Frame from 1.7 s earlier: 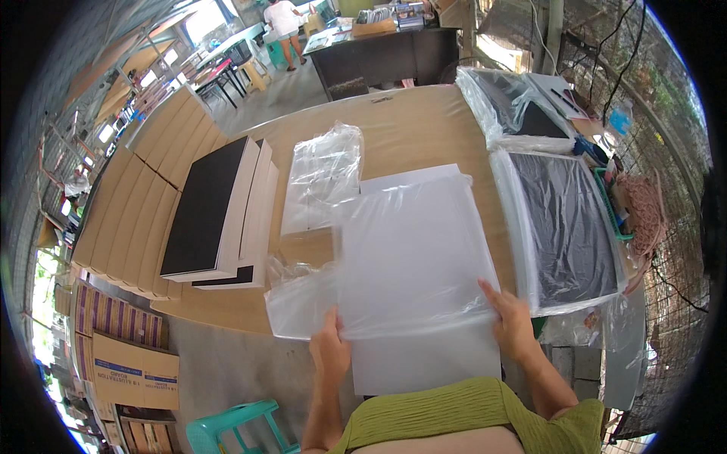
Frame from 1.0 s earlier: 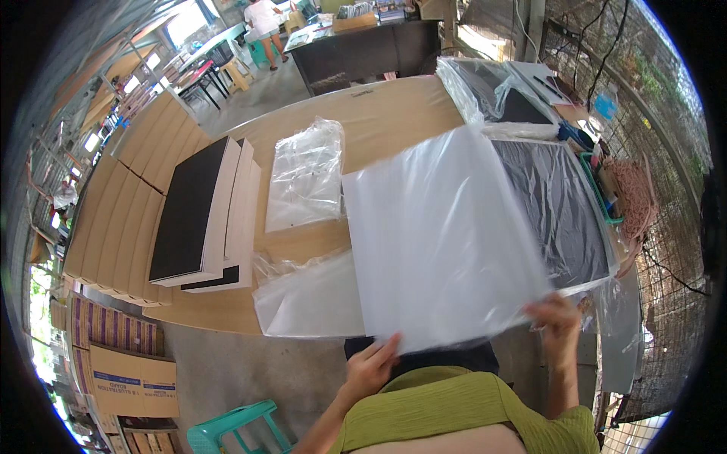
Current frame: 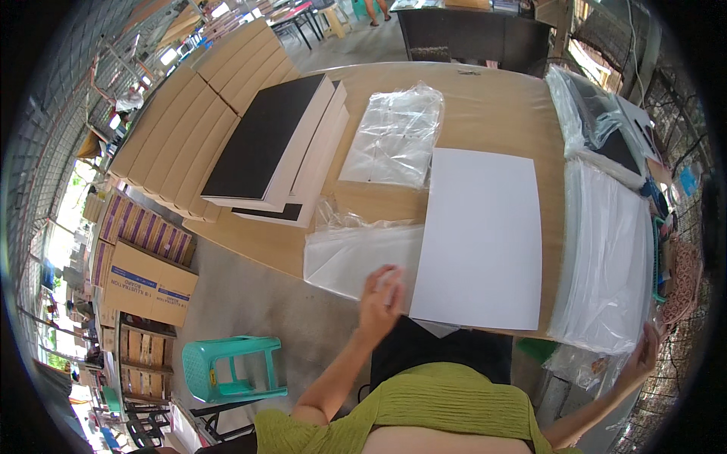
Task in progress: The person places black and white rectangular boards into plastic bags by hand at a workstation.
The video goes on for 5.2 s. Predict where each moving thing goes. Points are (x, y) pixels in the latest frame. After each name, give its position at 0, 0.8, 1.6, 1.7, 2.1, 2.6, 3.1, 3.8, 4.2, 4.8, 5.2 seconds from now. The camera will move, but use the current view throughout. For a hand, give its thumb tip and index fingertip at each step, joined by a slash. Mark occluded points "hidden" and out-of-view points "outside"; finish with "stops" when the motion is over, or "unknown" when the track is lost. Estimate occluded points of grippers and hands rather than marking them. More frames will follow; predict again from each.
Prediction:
black and white board: (482, 236) (482, 236) (482, 236) (482, 236) (482, 236) (482, 236) (482, 236) (482, 236) (482, 236) (482, 243) (483, 266)
clear plastic bag: (358, 261) (356, 267) (362, 278) (361, 281) (362, 282) (364, 324) (435, 325) (433, 290) (457, 332) (466, 333) (476, 318)
left hand: (402, 289)/(402, 270) (309, 277)/(303, 269) (321, 277)/(293, 259) (327, 278)/(296, 246) (338, 270)/(312, 233) (344, 336)/(357, 351) (367, 327)/(391, 327) (367, 266)/(384, 262) (409, 303)/(402, 277) (396, 319)/(393, 281) (345, 283)/(371, 196)
right hand: (644, 338)/(647, 324) (374, 262)/(366, 258) (342, 274)/(342, 266) (345, 272)/(343, 264) (356, 250)/(351, 246) (365, 304)/(364, 305) (497, 298)/(478, 312) (533, 299)/(535, 299) (536, 321)/(546, 302) (540, 329)/(544, 314) (621, 312)/(620, 281)

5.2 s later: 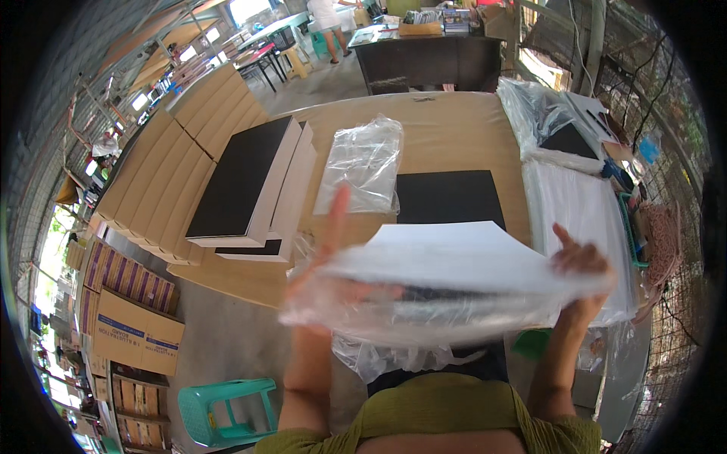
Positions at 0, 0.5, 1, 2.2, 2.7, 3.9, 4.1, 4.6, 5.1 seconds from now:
black and white board: (443, 259) (444, 173) (444, 274) (451, 268) (588, 246) (578, 236) stops
clear plastic bag: (443, 301) (444, 168) (441, 235) (450, 268) (588, 247) (578, 236) stops
clear plastic bag: hidden hidden hidden hidden (348, 284) (346, 321) (354, 330) (358, 331) (378, 350)
left hand: (324, 286)/(339, 214) (372, 216)/(339, 189) (389, 283)/(366, 242) (382, 376)/(389, 348) (545, 322)/(561, 298) (330, 301)/(312, 301) (346, 296)/(325, 286) (356, 296)/(329, 272) (364, 340)/(381, 341)
right hand: (588, 275)/(581, 249) (553, 191)/(551, 184) (517, 261)/(510, 221) (527, 354)/(514, 338) (638, 320)/(635, 306) (347, 300)/(348, 290) (357, 280)/(356, 274) (363, 268)/(357, 266) (396, 327)/(395, 326)

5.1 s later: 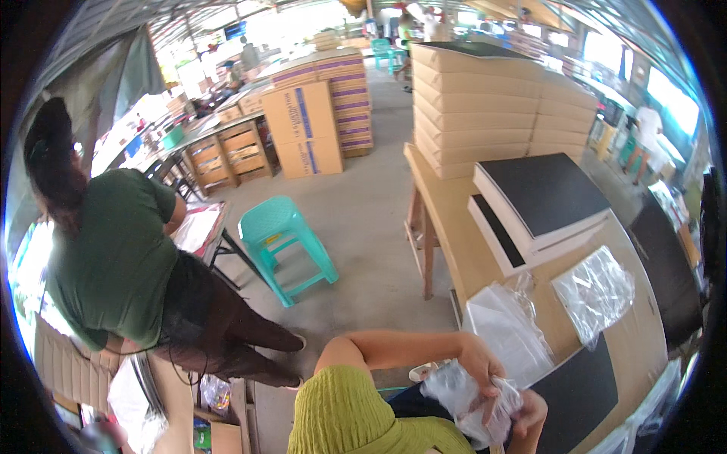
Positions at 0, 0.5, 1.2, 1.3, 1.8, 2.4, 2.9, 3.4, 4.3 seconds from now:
black and white board: (574, 400) (574, 400) (574, 400) (574, 400) (568, 407) (575, 414) (629, 377) (594, 392) (532, 419)
clear plastic bag: (475, 403) (517, 376) (516, 412) (520, 422) (491, 450) (526, 448) (644, 365) (618, 372) (529, 418)
left hand: (497, 395)/(492, 405) (529, 317)/(540, 334) (496, 315)/(519, 346) (505, 353)/(507, 371) (486, 404)/(509, 390) (547, 392)/(563, 375) (649, 314)/(660, 264) (559, 377)/(592, 339) (423, 402)/(448, 403)
right hand: (501, 408)/(495, 404) (532, 406)/(528, 396) outside outside outside outside unknown

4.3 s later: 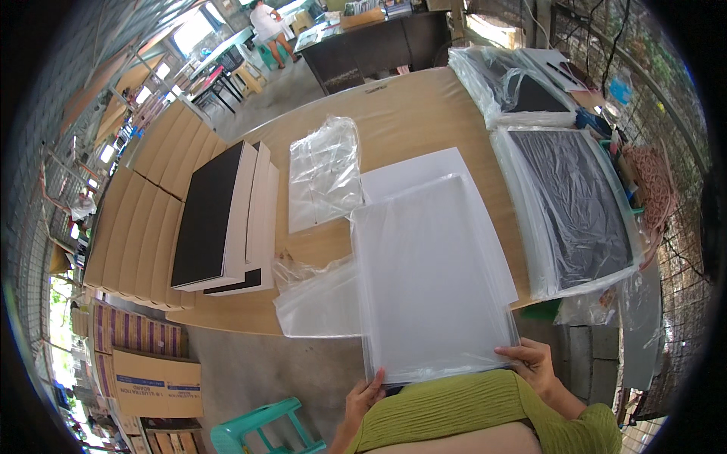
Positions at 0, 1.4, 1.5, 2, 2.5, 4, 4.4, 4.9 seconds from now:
black and white board: (429, 281) (567, 200) stops
clear plastic bag: (429, 281) (567, 200) stops
clear plastic bag: hidden (331, 301) (331, 301) (326, 310) (329, 320) (340, 309) (334, 332) (344, 323)
left hand: (381, 391)/(383, 372) (403, 301)/(398, 289) (342, 318)/(337, 309) (300, 338)/(290, 340) (295, 328)/(286, 317) (344, 316)/(325, 294) (294, 358)/(275, 334) (306, 303)/(287, 297)
right hand: (513, 361)/(501, 350) (651, 272)/(652, 260) (629, 246)/(628, 232) (367, 314)/(352, 312) (303, 315)/(302, 303) (309, 280)/(303, 280) (304, 280)/(298, 280) (317, 280)/(313, 265)

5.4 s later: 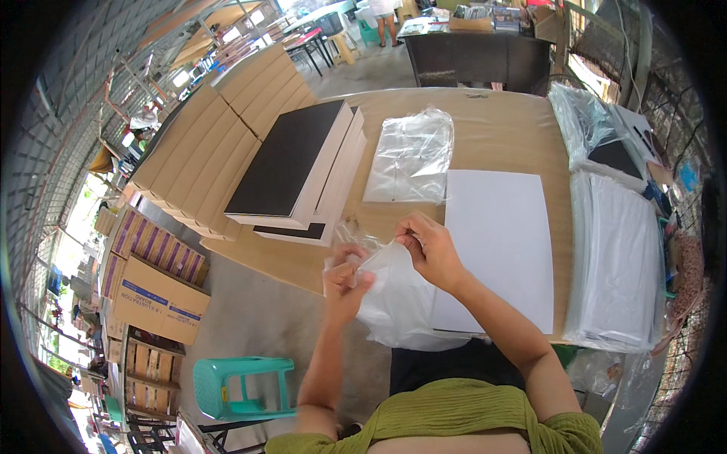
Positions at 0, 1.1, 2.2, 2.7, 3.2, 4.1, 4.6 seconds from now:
black and white board: (498, 247) (498, 247) (498, 247) (491, 280) (508, 177) (466, 289) (488, 277)
clear plastic bag: (398, 297) (464, 340) (484, 339) (485, 341) (508, 155) (466, 280) (488, 277)
left hand: (377, 270)/(366, 259) (366, 313)/(395, 322) (423, 327)/(430, 299) (405, 307)/(428, 259) (405, 162)/(390, 131) (388, 337)/(389, 310) (414, 374)/(416, 357)
right hand: (404, 236)/(405, 233) (515, 304)/(498, 295) (554, 330)/(558, 314) (589, 316)/(587, 299) (629, 173)/(612, 181) (532, 354)/(529, 326) (526, 384)/(523, 360)

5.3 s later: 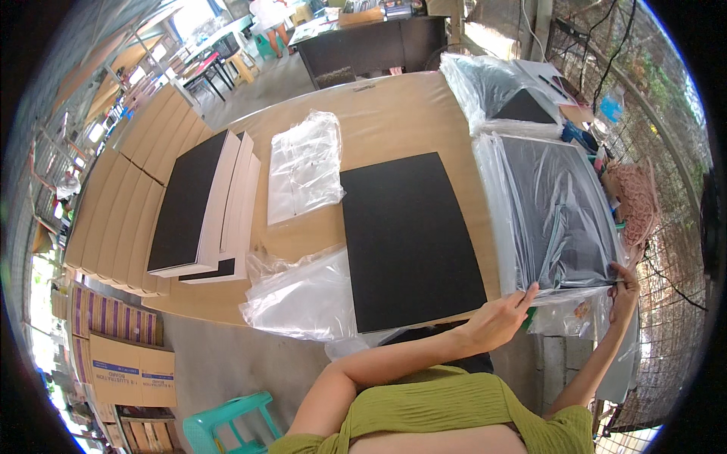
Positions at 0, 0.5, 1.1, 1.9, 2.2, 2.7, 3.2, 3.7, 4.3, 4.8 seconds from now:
black and white board: (409, 241) (409, 241) (409, 241) (409, 241) (409, 241) (409, 241) (409, 241) (409, 241) (409, 241) (410, 256)
clear plastic bag: (304, 297) (304, 297) (294, 322) (306, 356) (348, 363) (418, 343) (363, 347) (350, 315) (414, 318) (422, 336)
left hand: (525, 315)/(537, 283) (302, 325)/(295, 316) (262, 331)/(238, 318) (284, 378)/(310, 383) (251, 371)/(283, 357) (313, 361)/(332, 332) (255, 307)/(268, 308) (249, 276)/(263, 253) (349, 313)/(342, 299) (353, 344)/(334, 302)
right hand: (618, 276)/(615, 265) (592, 256)/(588, 243) (294, 320)/(284, 312) (292, 345)/(299, 344) (455, 358)/(436, 368) (449, 329)/(432, 323) (463, 295)/(419, 334) (486, 306)/(416, 352) (487, 292)/(485, 284) (500, 315)/(497, 300)

